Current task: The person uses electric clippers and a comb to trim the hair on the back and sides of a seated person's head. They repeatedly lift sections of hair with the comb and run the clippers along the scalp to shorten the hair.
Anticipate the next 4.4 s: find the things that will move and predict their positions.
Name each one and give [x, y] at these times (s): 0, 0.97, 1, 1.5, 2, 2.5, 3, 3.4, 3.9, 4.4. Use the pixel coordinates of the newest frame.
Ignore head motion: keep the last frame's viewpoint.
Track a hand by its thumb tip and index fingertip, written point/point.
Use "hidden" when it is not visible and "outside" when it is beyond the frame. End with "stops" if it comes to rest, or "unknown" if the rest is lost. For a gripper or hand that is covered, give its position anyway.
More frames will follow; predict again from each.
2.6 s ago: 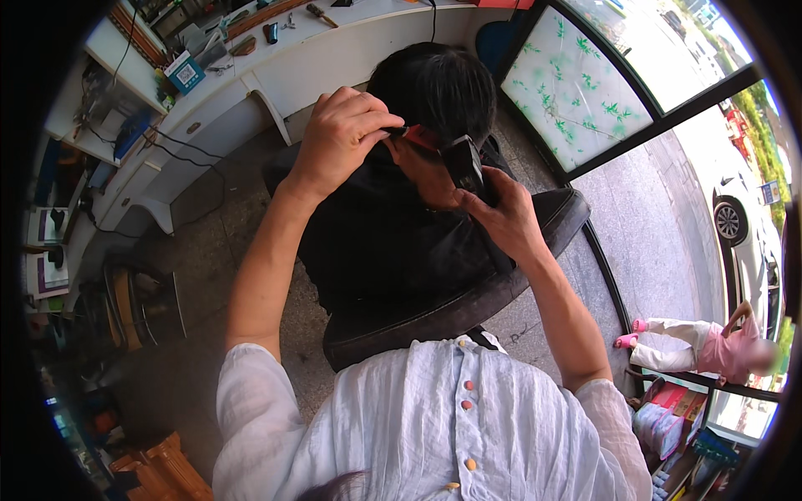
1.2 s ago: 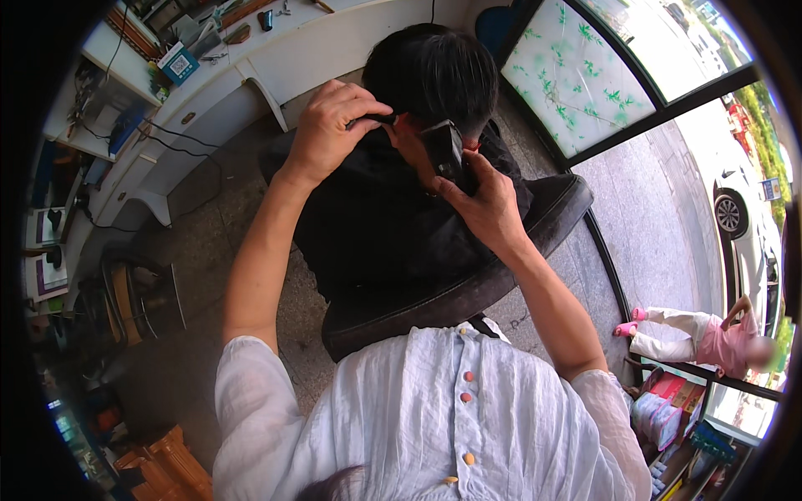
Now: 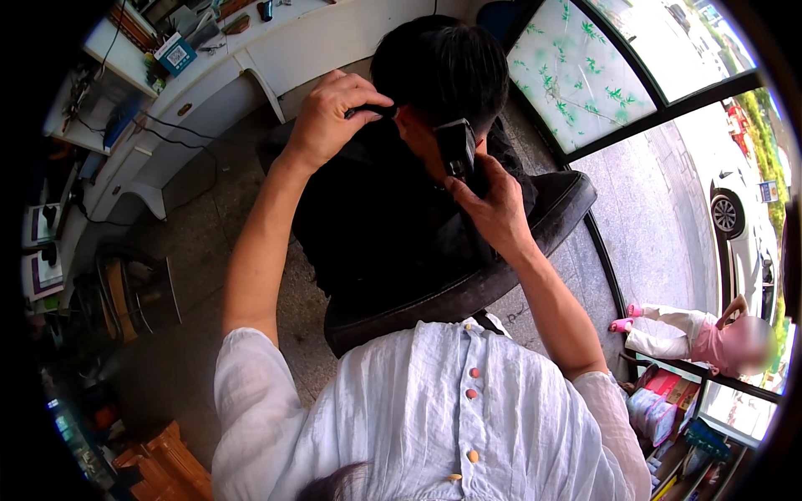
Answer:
black electric hair clippers: [461, 165] [457, 154] [459, 157] [496, 192] [483, 167] [499, 187] [497, 167] [503, 178] [503, 173] [485, 143]
red comb with black handle: [393, 111] [412, 108] [410, 116] [431, 109] [439, 106] [439, 103] [455, 99] [437, 109] [464, 96] [461, 104]
left hand: [372, 118]/[384, 103] [381, 109]/[400, 93] [380, 112]/[397, 96] [390, 104]/[408, 86] [399, 103]/[421, 89] [401, 98]/[417, 80] [420, 91]/[440, 80] [400, 97]/[417, 77] [431, 85]/[451, 71] [430, 93]/[450, 77]
right hand: [451, 182]/[467, 157] [446, 171]/[456, 144] [450, 175]/[459, 149] [483, 172]/[478, 174] [471, 158]/[466, 151] [490, 169]/[480, 174] [485, 153]/[478, 150] [492, 162]/[480, 158] [493, 157]/[481, 159] [490, 157]/[477, 139]

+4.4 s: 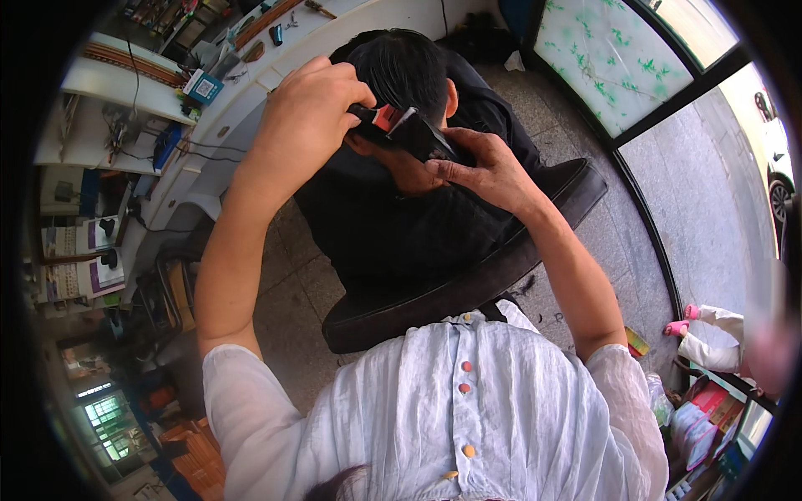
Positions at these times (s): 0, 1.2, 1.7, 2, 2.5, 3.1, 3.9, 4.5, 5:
black electric hair clippers: [434, 147] [440, 128] [482, 160] [473, 146] [488, 150] [473, 128] [486, 126] [507, 143] [548, 301]
red comb with black handle: [382, 118] [396, 104] [398, 94] [402, 92] [390, 102] [414, 85] [415, 84] [371, 35] outside
left hand: [349, 117]/[362, 97] [363, 103]/[377, 82] [360, 92]/[373, 73] [365, 89]/[380, 72] [353, 103]/[364, 80] [378, 87]/[393, 65] [377, 84]/[392, 63] [337, 61]/[330, 54] [309, 33]/[327, 44]
right hand: [431, 162]/[432, 142] [444, 148]/[440, 131] [464, 147]/[458, 153] [455, 138]/[449, 138] [474, 135]/[465, 139] [460, 121]/[454, 125] [470, 119]/[464, 125] [497, 132]/[489, 138] [552, 283]/[540, 275]

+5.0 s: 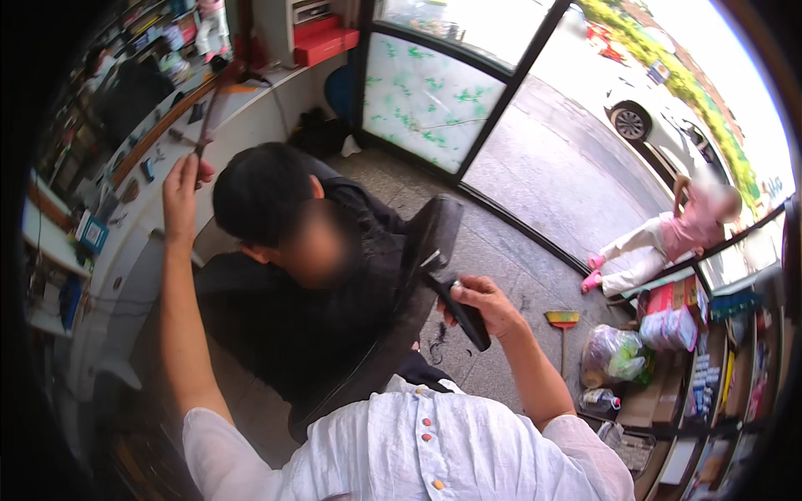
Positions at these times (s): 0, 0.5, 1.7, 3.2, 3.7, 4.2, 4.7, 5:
black electric hair clippers: [459, 306] [477, 411] outside [332, 461] [297, 446] [288, 401] [305, 359] [297, 330]
red comb with black handle: [213, 110] [250, 115] [322, 100] [384, 106] [292, 222] [274, 243] [255, 271] [254, 258]
left hand: [194, 158]/[208, 168] [222, 132]/[232, 142] [279, 123]/[287, 127] [341, 116]/[341, 125] [261, 203]/[260, 193] [243, 238]/[238, 228] [227, 247]/[242, 246] [225, 234]/[242, 230]
right hand: [453, 290]/[441, 292] [473, 398]/[463, 399] outside/[380, 483] [358, 466]/[346, 439] [321, 453]/[316, 422] [308, 399]/[300, 375] [315, 344]/[310, 334] [300, 306]/[298, 304]

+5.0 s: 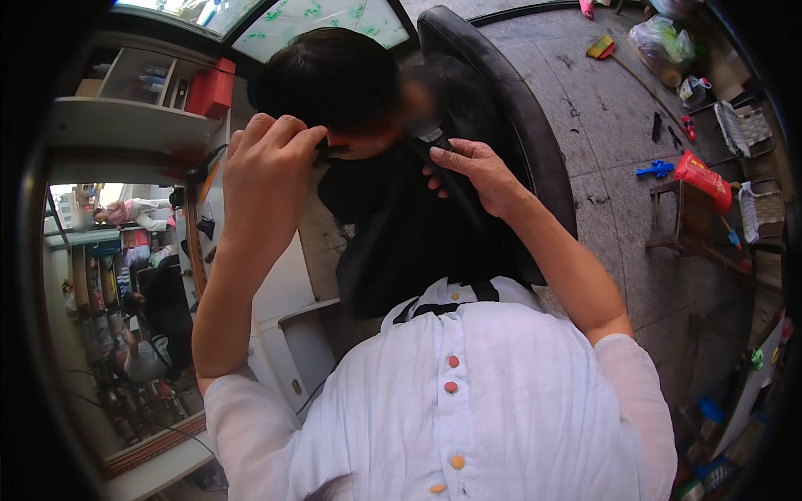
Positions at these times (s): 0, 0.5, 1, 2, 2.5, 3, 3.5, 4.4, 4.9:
black electric hair clippers: [451, 175] [427, 172] [424, 171] [429, 169] [426, 166] [433, 167] [429, 162] [448, 171] [454, 164]
red comb with black handle: [352, 135] [348, 131] [353, 122] [351, 126] [359, 112] [350, 123] [359, 101] [358, 130] [360, 143]
left hand: [307, 150]/[317, 127] [306, 149]/[318, 124] [309, 144]/[327, 118] [309, 137]/[321, 118] [319, 136]/[333, 106] [307, 131]/[320, 114] [320, 121]/[335, 99] [314, 144]/[328, 127] [316, 159]/[326, 137]
right hand: [431, 149]/[428, 159] [406, 151]/[409, 159] [401, 146]/[403, 158] [407, 145]/[410, 160] [403, 139]/[406, 152] [408, 141]/[411, 156] [406, 136]/[406, 149] [431, 133]/[424, 147] [433, 134]/[432, 151]

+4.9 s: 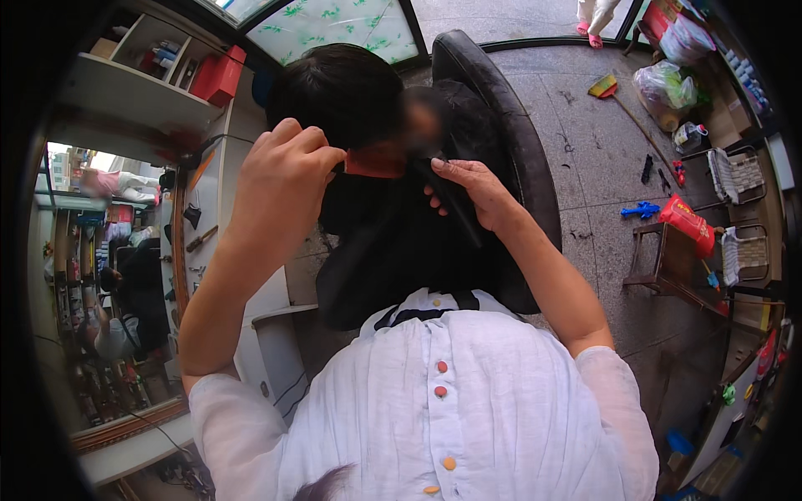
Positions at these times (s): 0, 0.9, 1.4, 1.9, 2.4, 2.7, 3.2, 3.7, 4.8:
black electric hair clippers: [449, 194] [432, 194] [431, 184] [446, 170] [435, 135] [421, 142] [443, 132] [419, 125] [443, 140]
red comb with black handle: [366, 164] [368, 143] [369, 149] [367, 129] [373, 117] [368, 135] [349, 133] [347, 132] [341, 157]
left hand: [322, 173]/[335, 153] [336, 146]/[345, 130] [337, 158]/[350, 139] [329, 141]/[342, 120] [341, 143]/[356, 119] [351, 163]/[354, 136] [304, 155]/[313, 130] [312, 157]/[324, 135] [302, 184]/[303, 159]
right hand: [433, 163]/[429, 179] [413, 162]/[414, 179] [417, 153]/[413, 166] [423, 152]/[425, 160] [419, 145]/[413, 133] [411, 165]/[413, 125] [433, 148]/[440, 126] [418, 148]/[419, 105] [434, 162]/[443, 136]

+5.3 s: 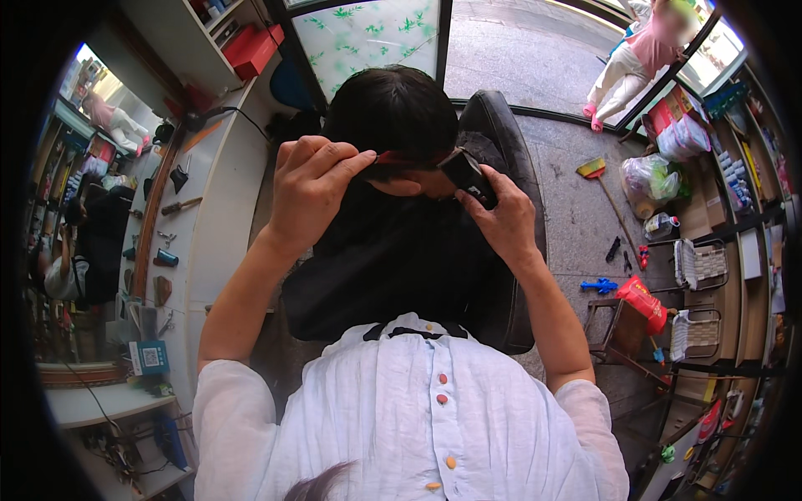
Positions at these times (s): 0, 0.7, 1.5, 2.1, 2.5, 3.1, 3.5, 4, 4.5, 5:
black electric hair clippers: [470, 179] [435, 200] [469, 180] [465, 166] [441, 180] [483, 215] [473, 216] [450, 216] [451, 206] [458, 194]
red comb with black handle: [399, 159] [391, 184] [423, 156] [428, 151] [439, 149] [429, 169] [415, 186] [417, 162] [435, 146] [432, 152]
left hand: [351, 169]/[368, 153] [358, 187]/[369, 172] [387, 162]/[406, 144] [401, 173]/[406, 143] [401, 161]/[416, 135] [390, 191]/[389, 176] [374, 190]/[383, 175] [381, 156]/[400, 146] [400, 148]/[421, 134] [398, 153]/[416, 142]
right hand: [462, 194]/[480, 165] [432, 217]/[447, 183] [459, 189]/[459, 181] [457, 185]/[461, 157] [445, 202]/[453, 161] [474, 215]/[472, 213] [466, 196]/[459, 202] [441, 195]/[437, 204] [443, 187]/[438, 195] [452, 178]/[444, 186]

